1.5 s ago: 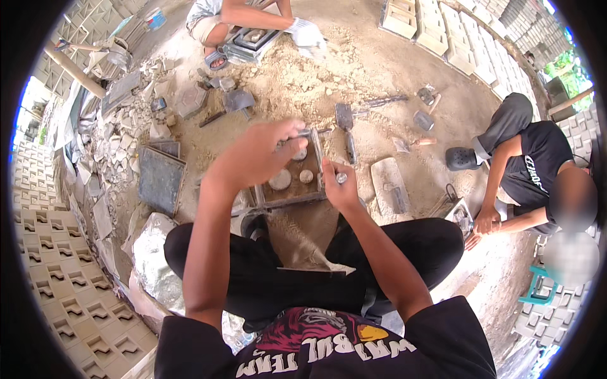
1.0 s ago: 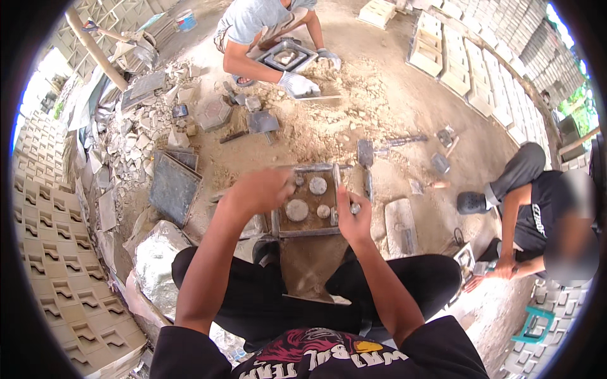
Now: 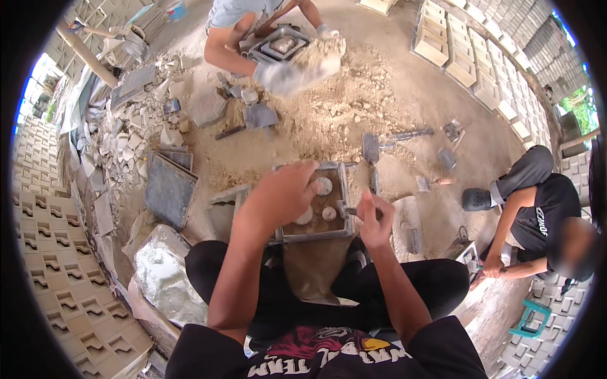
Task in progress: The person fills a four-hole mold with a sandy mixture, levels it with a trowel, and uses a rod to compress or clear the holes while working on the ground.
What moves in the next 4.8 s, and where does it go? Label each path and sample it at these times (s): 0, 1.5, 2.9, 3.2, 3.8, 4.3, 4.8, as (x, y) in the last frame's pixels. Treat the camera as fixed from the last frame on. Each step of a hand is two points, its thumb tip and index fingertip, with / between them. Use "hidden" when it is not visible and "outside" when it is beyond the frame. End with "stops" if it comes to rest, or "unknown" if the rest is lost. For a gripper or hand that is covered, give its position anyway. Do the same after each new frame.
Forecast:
metal tamping rod with square foot: (361, 212) (358, 216) (350, 169) (342, 170) (358, 170) (356, 159) (352, 156)
left hand: (323, 188)/(314, 168) (330, 180)/(319, 161) (326, 172)/(317, 155) (329, 176)/(320, 158) (318, 165)/(310, 144) (321, 168)/(311, 149) (323, 168)/(312, 148)
right hand: (365, 196)/(367, 219) (367, 194)/(364, 217) (363, 137)/(363, 164) (346, 145)/(346, 168) (353, 137)/(351, 157) (350, 128)/(346, 149) (346, 122)/(345, 144)

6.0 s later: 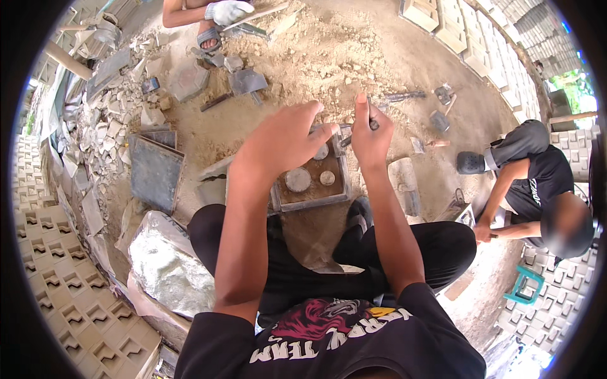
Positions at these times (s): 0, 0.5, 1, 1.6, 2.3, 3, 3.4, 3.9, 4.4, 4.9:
metal tamping rod with square foot: (356, 135) (354, 155) (367, 176) (362, 188) (361, 184) (360, 192) (360, 193) (362, 193) (361, 191) (351, 194)
left hand: (338, 128)/(316, 111) (337, 132)/(313, 114) (339, 135)/(317, 120) (341, 136)/(320, 119) (341, 134)/(321, 118) (344, 132)/(323, 119) (343, 138)/(321, 120) (340, 146)/(319, 127) (343, 145)/(322, 125) (345, 146)/(325, 125)
right hand: (361, 98)/(358, 125) (353, 129)/(349, 149) (383, 152)/(379, 178) (361, 160)/(367, 187) (368, 161)/(373, 186) (397, 202)/(378, 200) (350, 179)/(360, 197) (357, 178)/(363, 198) (351, 176)/(354, 190) (345, 171)/(344, 192)

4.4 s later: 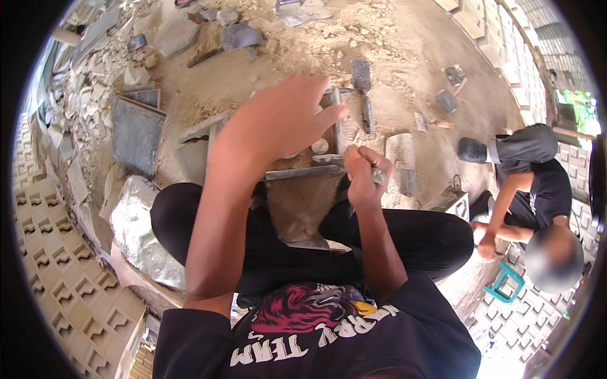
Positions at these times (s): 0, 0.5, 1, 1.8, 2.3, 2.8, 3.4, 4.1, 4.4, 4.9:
metal tamping rod with square foot: (355, 167) (344, 169) (339, 171) (358, 169) (342, 168) (323, 173) (303, 191) (278, 181) (271, 201) (268, 202)
left hand: (340, 112)/(316, 86) (342, 114)/(319, 86) (341, 113)/(320, 91) (347, 116)/(325, 89) (341, 110)/(320, 84) (328, 96)/(308, 79) (317, 97)/(296, 85) (300, 79)/(267, 65) (304, 82)/(272, 67) (293, 81)/(262, 60)
right hand: (345, 148)/(347, 165) (338, 143)/(336, 166) (328, 148)/(334, 179) (348, 143)/(351, 169) (323, 146)/(336, 172) (310, 157)/(322, 176) (274, 177)/(293, 194) (255, 180)/(279, 192) (247, 207)/(268, 215) (253, 215)/(271, 226)

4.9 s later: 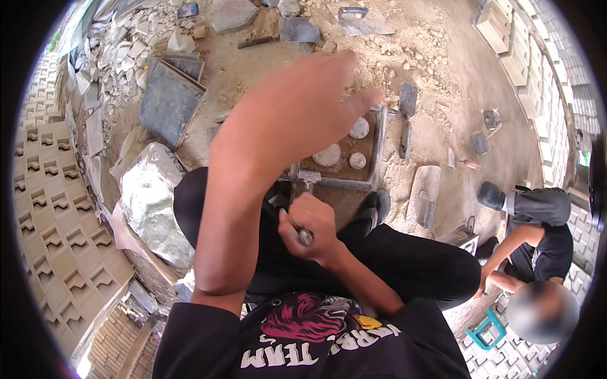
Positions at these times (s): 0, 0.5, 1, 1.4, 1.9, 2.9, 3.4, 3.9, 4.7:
metal tamping rod with square foot: (306, 208) (299, 209) (299, 208) (309, 217) (342, 201) (378, 191) (388, 188) (362, 190) (349, 197)
left hand: (378, 101)/(344, 67) (373, 103)/(337, 66) (374, 108)/(341, 73) (379, 112)/(348, 76) (381, 113)/(348, 75) (386, 111)/(356, 75) (384, 110)/(354, 80) (382, 114)/(354, 81) (385, 112)/(358, 77)
right hand: (287, 217)/(304, 233) (271, 221)/(290, 233) (275, 225)/(292, 232) (284, 242)/(295, 241) (327, 210)/(339, 215) (372, 193)/(386, 200) (390, 188)/(402, 200) (349, 196)/(364, 202) (339, 202)/(359, 209)

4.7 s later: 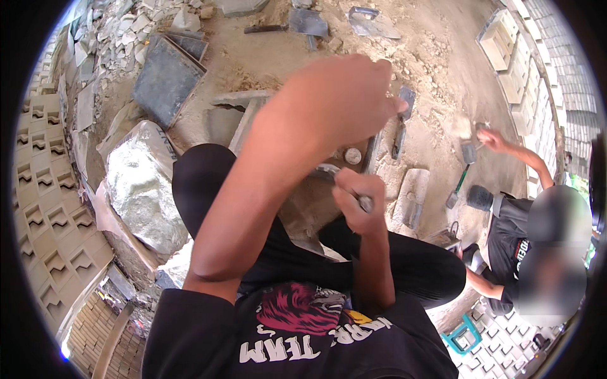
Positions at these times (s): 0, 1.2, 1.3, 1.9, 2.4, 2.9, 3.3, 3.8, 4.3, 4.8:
metal tamping rod with square foot: (350, 189) (368, 192) (365, 184) (378, 185) (380, 171) (379, 164) (374, 163) (383, 129) (382, 140) (363, 109)
left hand: (400, 109)/(375, 73) (398, 114)/(371, 80) (398, 109)/(370, 76) (399, 108)/(372, 72) (397, 110)/(371, 74) (400, 111)/(374, 76) (397, 119)/(371, 86) (345, 71)/(330, 49) (314, 108)/(314, 80) (368, 115)/(357, 112)
right hand: (340, 192)/(358, 201) (365, 189)/(380, 206) (362, 181)/(376, 198) (385, 175)/(390, 197) (414, 156)/(393, 168) (400, 147)/(389, 170) (369, 143)/(372, 165) (378, 100)/(383, 121) (375, 113)/(384, 134) (357, 125)/(370, 94)

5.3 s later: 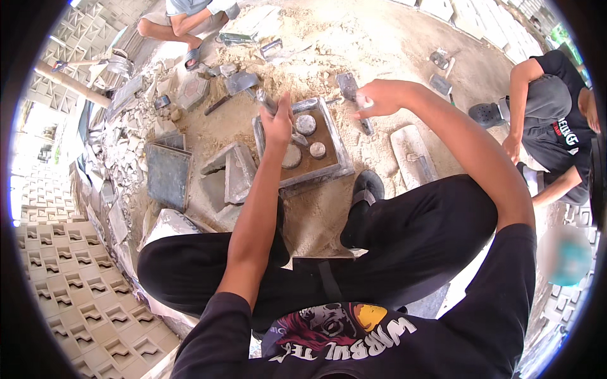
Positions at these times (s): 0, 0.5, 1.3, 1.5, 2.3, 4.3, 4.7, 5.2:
metal tamping rod with square foot: (280, 121) (284, 125) (292, 141) (293, 133) (291, 140) (251, 145) (248, 147) (240, 134)
left hand: (286, 94)/(286, 115) (293, 103)/(293, 123) (312, 122)/(304, 140) (304, 101)/(306, 121) (318, 133)/(303, 149) (246, 115)/(257, 136) (240, 116)/(251, 136) (231, 108)/(244, 127)
right hand: (355, 115)/(377, 106) (353, 100)/(369, 94) (350, 100)/(368, 95) (360, 100)/(373, 93) (344, 99)/(363, 94) (342, 106)/(354, 97) (346, 108)/(358, 101) (361, 98)/(374, 91)

